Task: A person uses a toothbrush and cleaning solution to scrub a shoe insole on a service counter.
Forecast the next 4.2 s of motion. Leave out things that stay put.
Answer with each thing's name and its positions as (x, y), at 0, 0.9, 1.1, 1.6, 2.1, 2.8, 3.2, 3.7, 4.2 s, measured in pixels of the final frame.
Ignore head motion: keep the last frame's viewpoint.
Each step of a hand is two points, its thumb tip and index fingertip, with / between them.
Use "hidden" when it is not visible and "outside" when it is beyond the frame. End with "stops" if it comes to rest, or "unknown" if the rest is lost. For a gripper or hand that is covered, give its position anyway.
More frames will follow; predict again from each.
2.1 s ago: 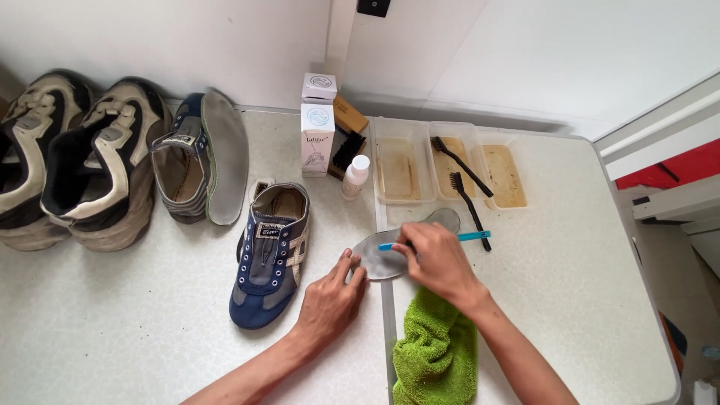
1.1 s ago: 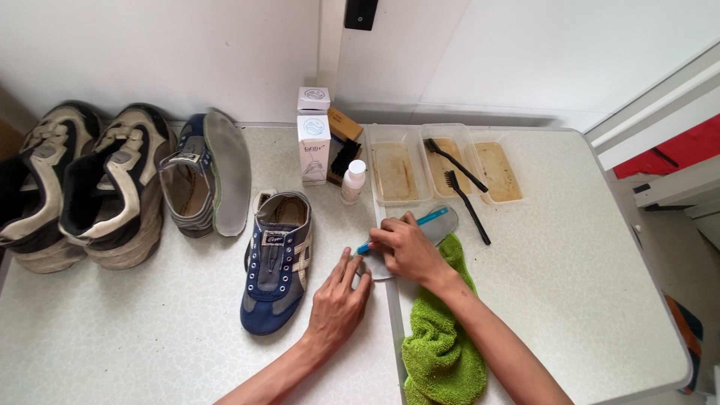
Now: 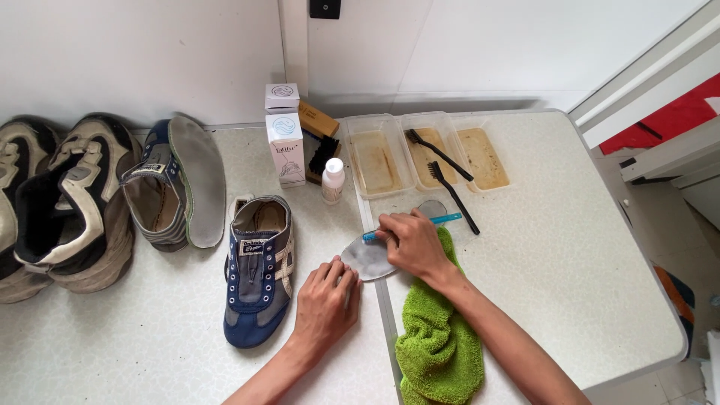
blue toothbrush: (412, 227) (416, 226) (430, 175) (425, 213) (397, 238) (391, 230) (382, 235) (428, 179) (421, 181)
left hand: (356, 281)/(352, 278) (355, 286)/(357, 284) (351, 289)/(357, 280) (366, 292)/(360, 281) (365, 294)/(360, 278) (362, 304)/(361, 284) (365, 301)/(363, 284) (371, 300)/(363, 283) (363, 303)/(361, 281)
right hand: (385, 232)/(384, 237) (382, 240)/(385, 244) (395, 164)/(399, 169) (386, 222)/(390, 225) (367, 252)/(371, 255) (368, 243)/(368, 247) (358, 254)/(359, 259) (395, 160)/(403, 168) (383, 172)/(390, 176)

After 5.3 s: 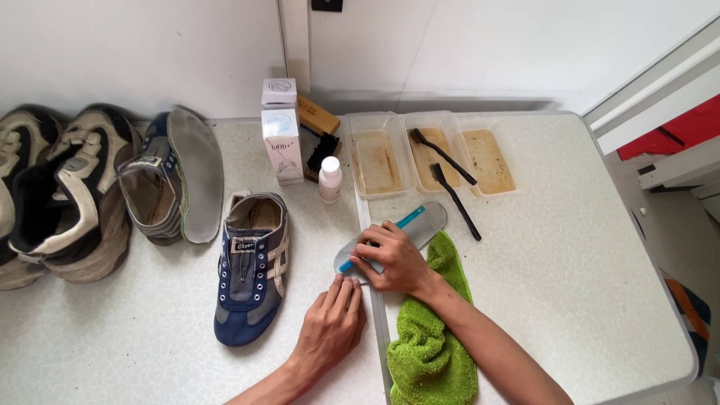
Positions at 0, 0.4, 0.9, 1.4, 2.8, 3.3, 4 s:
blue toothbrush: (382, 239) (386, 234) (386, 232) (383, 235) (384, 233) (417, 164) (382, 247)
right hand: (350, 260)/(355, 257) (352, 248)/(359, 247) (351, 249)/(357, 246) (348, 268)/(350, 255) (351, 252)/(354, 248) (374, 169)/(383, 170) (346, 267)/(357, 265)

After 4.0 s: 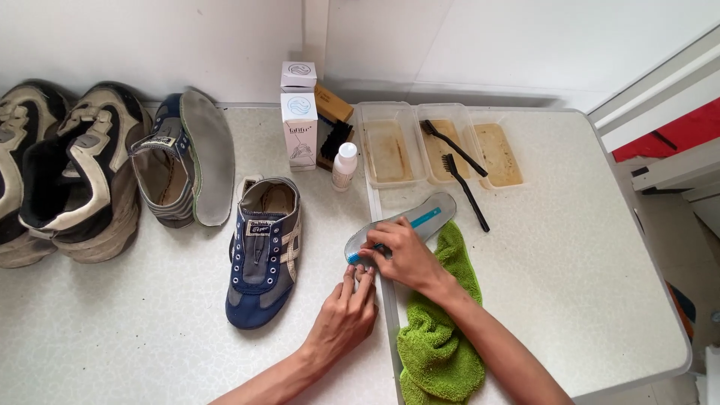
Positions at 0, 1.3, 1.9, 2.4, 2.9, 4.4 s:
blue toothbrush: (395, 235) (401, 228) (404, 215) (436, 162) (447, 174) (397, 235)
left hand: (365, 298)/(370, 273) (362, 298)/(371, 269) (362, 299)/(372, 268) (359, 291)/(370, 267) (383, 309)/(390, 279) (394, 317)/(387, 277)
right hand: (359, 254)/(369, 253) (370, 243)/(377, 248) (373, 229)/(378, 231) (404, 154)/(407, 157) (408, 173)/(411, 175) (380, 252)/(375, 254)

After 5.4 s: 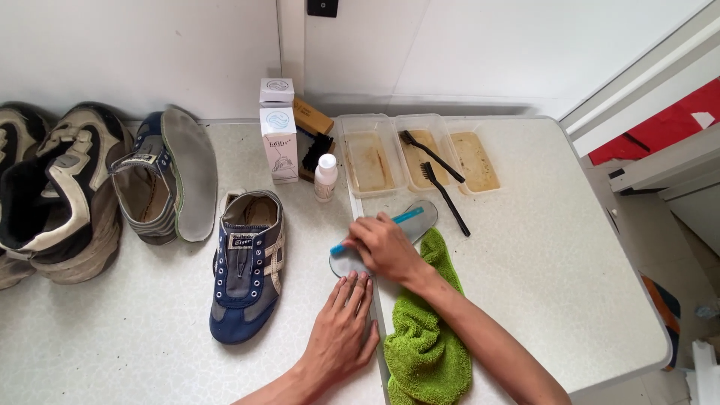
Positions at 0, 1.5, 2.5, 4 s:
blue toothbrush: (377, 231) (374, 218) (405, 234) (421, 241)
left hand: (379, 325)/(370, 280) (380, 324)/(372, 280) (346, 279)/(346, 259) (354, 282)/(349, 255)
right hand: (345, 246)/(351, 241) (348, 236)/(353, 240) (372, 246)/(379, 245) (389, 246)/(401, 253)

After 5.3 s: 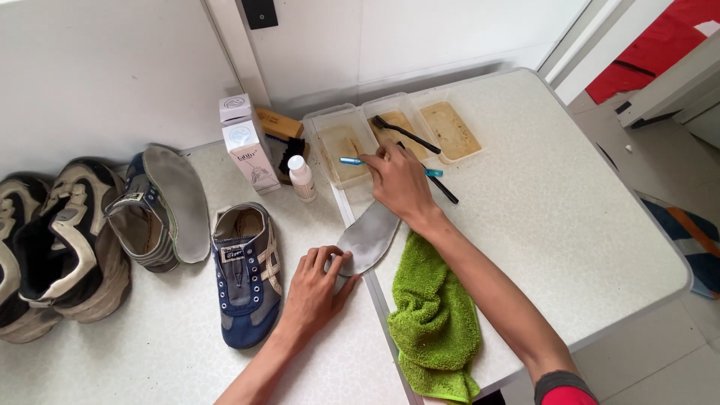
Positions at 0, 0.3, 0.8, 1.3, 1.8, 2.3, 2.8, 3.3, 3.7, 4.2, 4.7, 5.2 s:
blue toothbrush: (391, 168) (401, 223) (404, 224) (395, 234) (414, 214) (412, 217) (394, 184) (378, 149) (395, 216) (380, 206) (374, 213) (398, 202)
right hand: (371, 167)/(359, 156) (405, 230)/(371, 227) (385, 236)/(380, 229) (387, 247)/(380, 249) (396, 225)/(388, 216) (396, 228)/(386, 218) (374, 188)/(364, 176) (356, 155)/(348, 149) (369, 236)/(372, 229) (352, 222)/(361, 225) (352, 232)/(357, 233) (372, 214)/(375, 216)

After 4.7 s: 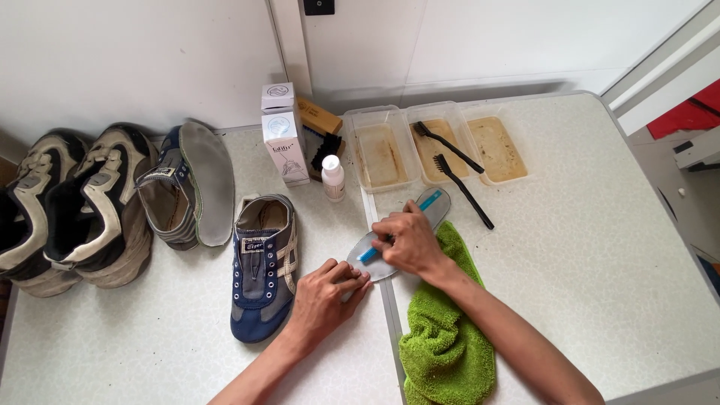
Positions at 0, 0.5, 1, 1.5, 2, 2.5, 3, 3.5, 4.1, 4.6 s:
blue toothbrush: (401, 226) (428, 219) (423, 252) (418, 173) (423, 248) (417, 254) (428, 247) (414, 158) (422, 239) (424, 246)
left hand: (370, 282)/(367, 278) (370, 283)/(366, 278) (368, 283)/(359, 282) (364, 287)/(359, 259) (363, 287)/(367, 277) (387, 314)/(379, 278) (383, 315)/(378, 283) (385, 311)/(376, 276) (383, 308)/(372, 270) (384, 309)/(372, 271)
right hand: (374, 242)/(380, 244) (398, 227)/(401, 230) (393, 260)/(398, 263) (383, 169)/(391, 166) (396, 262)/(404, 259) (397, 263)/(394, 265) (400, 254)/(403, 253) (379, 159)/(383, 156) (393, 248)/(394, 240) (395, 252)/(395, 239)

